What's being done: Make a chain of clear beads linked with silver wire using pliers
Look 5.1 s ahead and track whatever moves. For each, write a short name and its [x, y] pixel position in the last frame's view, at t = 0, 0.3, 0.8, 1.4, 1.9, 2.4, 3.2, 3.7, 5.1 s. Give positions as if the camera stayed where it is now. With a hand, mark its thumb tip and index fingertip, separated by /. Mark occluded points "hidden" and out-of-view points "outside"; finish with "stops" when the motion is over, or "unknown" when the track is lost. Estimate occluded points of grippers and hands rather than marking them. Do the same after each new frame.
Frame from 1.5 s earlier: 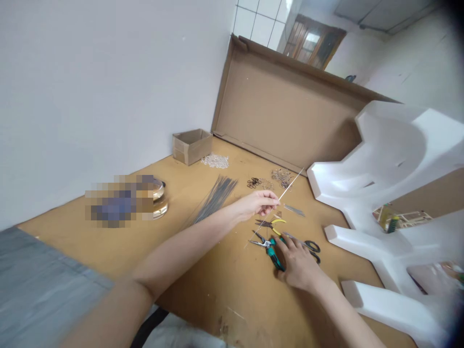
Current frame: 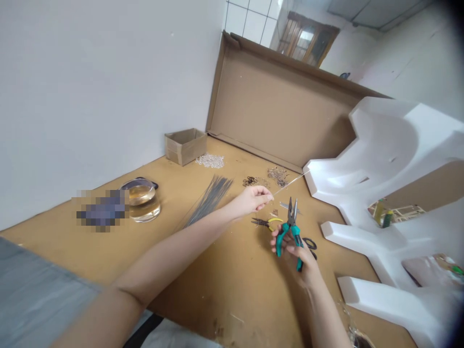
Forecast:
thin silver wire: [285, 188] [293, 196] [298, 208] [300, 218] [297, 204] [299, 223] [297, 225] [300, 226] [283, 220]
left hand: [275, 198]/[271, 200] [281, 206]/[277, 208] [286, 215]/[281, 217] [286, 223]/[283, 226] [280, 210]/[278, 213] [285, 226]/[284, 229] [283, 227]/[284, 230] [287, 228]/[286, 231] [281, 221]/[276, 224]
right hand: [289, 247]/[283, 226] [288, 251]/[281, 230] [285, 251]/[283, 234] [287, 253]/[280, 233] [287, 253]/[282, 236] [287, 254]/[281, 239] [287, 254]/[283, 238] [283, 244]/[284, 242] [286, 245]/[288, 245]

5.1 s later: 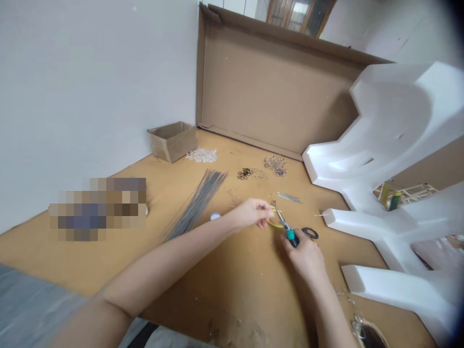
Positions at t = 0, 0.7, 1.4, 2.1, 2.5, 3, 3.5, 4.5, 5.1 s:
green-handled pliers: [289, 233] [281, 251] stops
thin silver wire: [279, 212] [265, 204] [250, 212] [278, 238] [274, 237] [275, 229] [282, 224] [292, 220] [287, 226]
left hand: [275, 214]/[270, 217] [268, 199]/[265, 203] [259, 201]/[256, 202] [274, 238]/[272, 239] [272, 235]/[269, 235] [271, 221]/[266, 226] [279, 214]/[274, 217] [287, 215]/[281, 222] [283, 223]/[279, 226]
right hand: [284, 237]/[287, 237] [264, 234]/[261, 235] [260, 237]/[261, 242] [271, 242]/[272, 245] [275, 245]/[276, 248] [283, 239]/[283, 240] [292, 230]/[291, 232] [308, 234]/[305, 238] [297, 233]/[294, 239]

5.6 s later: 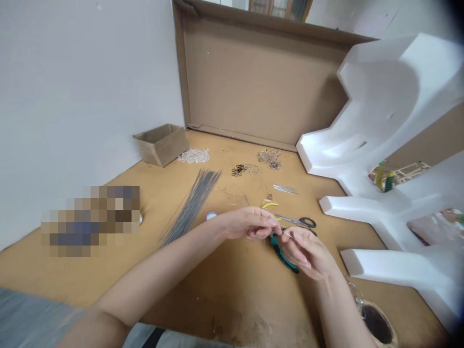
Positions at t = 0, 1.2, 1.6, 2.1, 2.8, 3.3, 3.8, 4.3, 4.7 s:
thin silver wire: [284, 231] [288, 218] [280, 226] [279, 215] [277, 200] [280, 222] stops
left hand: [277, 223]/[279, 235] [272, 217]/[291, 210] [280, 215]/[283, 212] [270, 201]/[272, 211] [274, 204]/[274, 212] [279, 215]/[268, 223] [277, 211]/[276, 215] [276, 212]/[276, 217] [277, 214]/[275, 219]
right hand: [292, 233]/[282, 241] [306, 225]/[302, 216] [278, 243]/[265, 239] [292, 225]/[285, 214] [301, 219]/[296, 213] [296, 225]/[287, 223] [295, 222]/[286, 215] [294, 224]/[291, 239] [290, 221]/[283, 225]

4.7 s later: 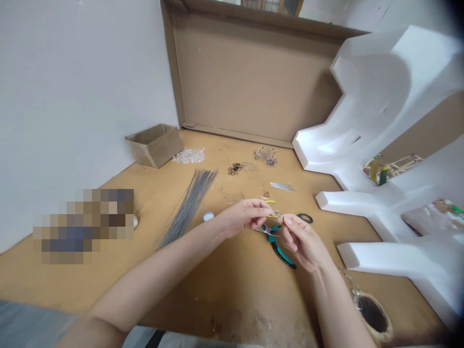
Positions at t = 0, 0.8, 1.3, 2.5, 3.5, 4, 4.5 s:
green-handled pliers: [274, 238] [274, 238] [273, 238] [288, 243] [289, 247] stops
thin silver wire: [277, 216] [273, 203] [270, 195] [256, 187] [262, 202] [267, 202] [268, 197]
left hand: [272, 211]/[271, 217] [265, 199]/[270, 208] [258, 189]/[264, 198] [247, 177]/[255, 190] [255, 184]/[264, 199] stops
right hand: [286, 218]/[279, 222] [283, 220]/[281, 217] [275, 245]/[275, 222] [292, 251]/[285, 246] [288, 257]/[287, 248] [290, 255]/[289, 247] [293, 257]/[289, 246]

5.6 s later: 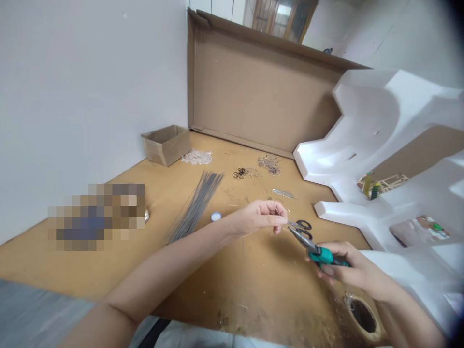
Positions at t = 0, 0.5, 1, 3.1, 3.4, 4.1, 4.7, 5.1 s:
green-handled pliers: [320, 254] [317, 257] [305, 266] hidden hidden [328, 252] [320, 247] [319, 248]
thin silver wire: [288, 223] [292, 205] [280, 224] [271, 229] [276, 229] [279, 219] [278, 227] [277, 228]
left hand: [288, 222]/[284, 222] [283, 215]/[290, 197] [283, 218]/[278, 221] [275, 223]/[271, 223] [279, 228]/[276, 225] [281, 216]/[277, 217] [281, 225]/[277, 226] [281, 226]/[277, 227]
right hand: [322, 270]/[311, 268] [323, 269]/[307, 270] [314, 281]/[294, 272] unknown

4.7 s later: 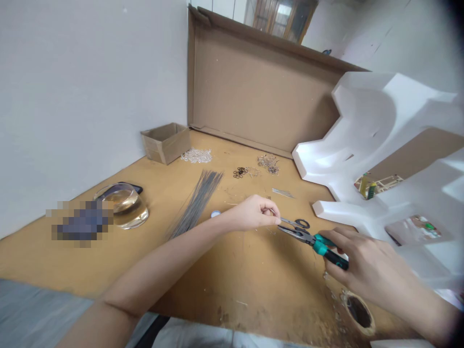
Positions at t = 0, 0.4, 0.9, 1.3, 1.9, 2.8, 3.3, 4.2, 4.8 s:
green-handled pliers: [319, 245] [318, 246] [277, 245] [263, 243] stops
thin silver wire: [278, 225] [278, 226] [275, 213] [277, 213] [278, 236] [261, 247] [261, 246] [258, 232] [256, 238]
left hand: [282, 223]/[277, 224] [281, 224]/[278, 225] [276, 210]/[275, 217] [276, 211]/[275, 218] [283, 232]/[278, 233] [261, 248]/[258, 251] [264, 246]/[257, 247] [256, 256]/[257, 254] [255, 267]/[258, 270]
right hand: [329, 253]/[320, 242] [330, 254]/[321, 244] [278, 249]/[283, 245] [279, 239]/[278, 242] [280, 239]/[279, 241] [266, 245]/[265, 248] [265, 246]/[264, 248] [263, 245]/[264, 250] [262, 251]/[267, 262]

